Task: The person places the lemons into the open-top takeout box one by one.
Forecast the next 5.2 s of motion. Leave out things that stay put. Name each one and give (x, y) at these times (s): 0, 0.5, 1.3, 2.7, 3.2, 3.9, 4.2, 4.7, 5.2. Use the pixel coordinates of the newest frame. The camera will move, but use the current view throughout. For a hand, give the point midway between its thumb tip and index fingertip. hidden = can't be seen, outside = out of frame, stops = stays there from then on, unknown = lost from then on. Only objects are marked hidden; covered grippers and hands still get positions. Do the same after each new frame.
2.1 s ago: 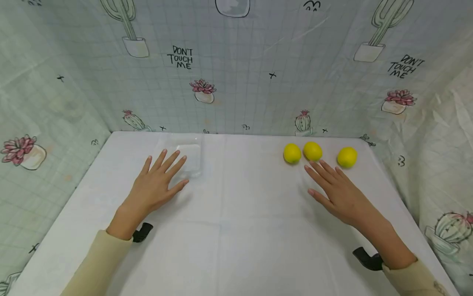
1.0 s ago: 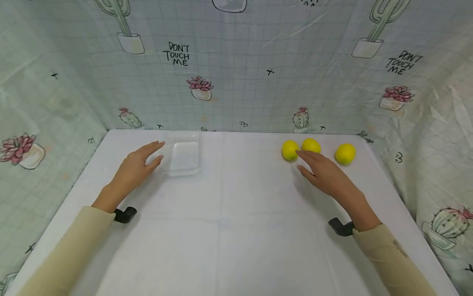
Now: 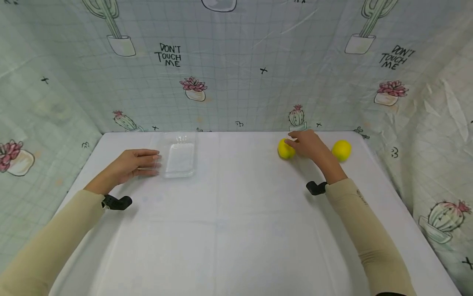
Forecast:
yellow lemon: (286, 149) (283, 150) (285, 153) (275, 151) (263, 155) (246, 156) (236, 155) (228, 147) (217, 144)
right hand: (286, 139) (280, 148) (282, 153) (270, 152) (258, 157) (240, 159) (231, 156) (222, 149) (211, 146)

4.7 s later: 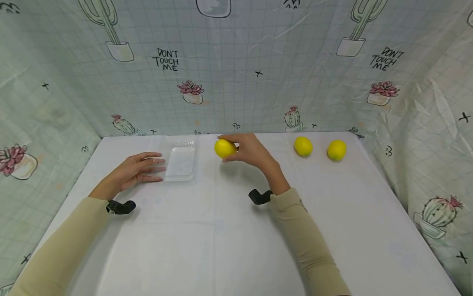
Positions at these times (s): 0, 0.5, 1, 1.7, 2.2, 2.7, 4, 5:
yellow lemon: (225, 148) (215, 145) (206, 138) (186, 133) (176, 127) (176, 134) (180, 169) (180, 169)
right hand: (219, 150) (208, 147) (201, 140) (179, 134) (170, 127) (170, 131) (180, 131) (249, 136)

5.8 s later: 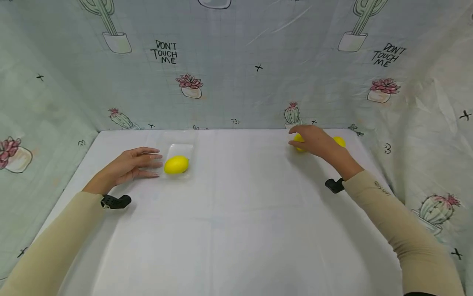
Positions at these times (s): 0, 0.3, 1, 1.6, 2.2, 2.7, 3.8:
right hand: (288, 140) (303, 136) (303, 138) (299, 141) (296, 146) (295, 151) (297, 146)

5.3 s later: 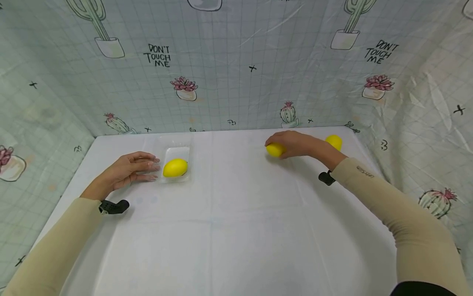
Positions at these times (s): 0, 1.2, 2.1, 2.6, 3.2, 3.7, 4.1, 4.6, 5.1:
yellow lemon: (276, 150) (258, 150) (237, 151) (230, 147) (219, 144) (211, 140) (199, 137) (185, 129) (174, 128)
right hand: (272, 153) (254, 153) (232, 153) (223, 150) (212, 148) (203, 143) (191, 139) (176, 130) (166, 130)

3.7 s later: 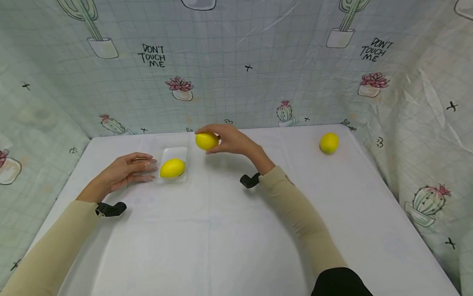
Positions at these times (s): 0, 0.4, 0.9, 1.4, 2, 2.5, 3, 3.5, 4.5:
yellow lemon: (207, 141) (195, 137) (180, 130) (170, 129) (174, 153) stops
right hand: (199, 144) (188, 140) (173, 131) (162, 131) (159, 126) (194, 138) (253, 151) (310, 138) (323, 141)

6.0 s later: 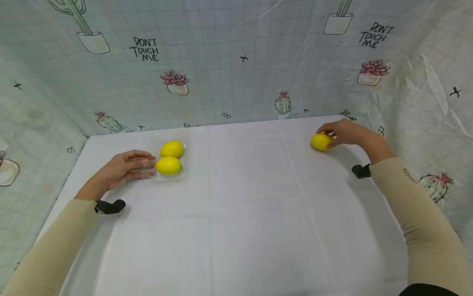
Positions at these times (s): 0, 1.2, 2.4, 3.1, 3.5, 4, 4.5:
yellow lemon: (321, 141) (307, 141) (268, 138) (257, 137) (252, 137) (247, 136) (242, 135)
right hand: (321, 141) (304, 144) (262, 142) (251, 142) (246, 140) (241, 140) (236, 139)

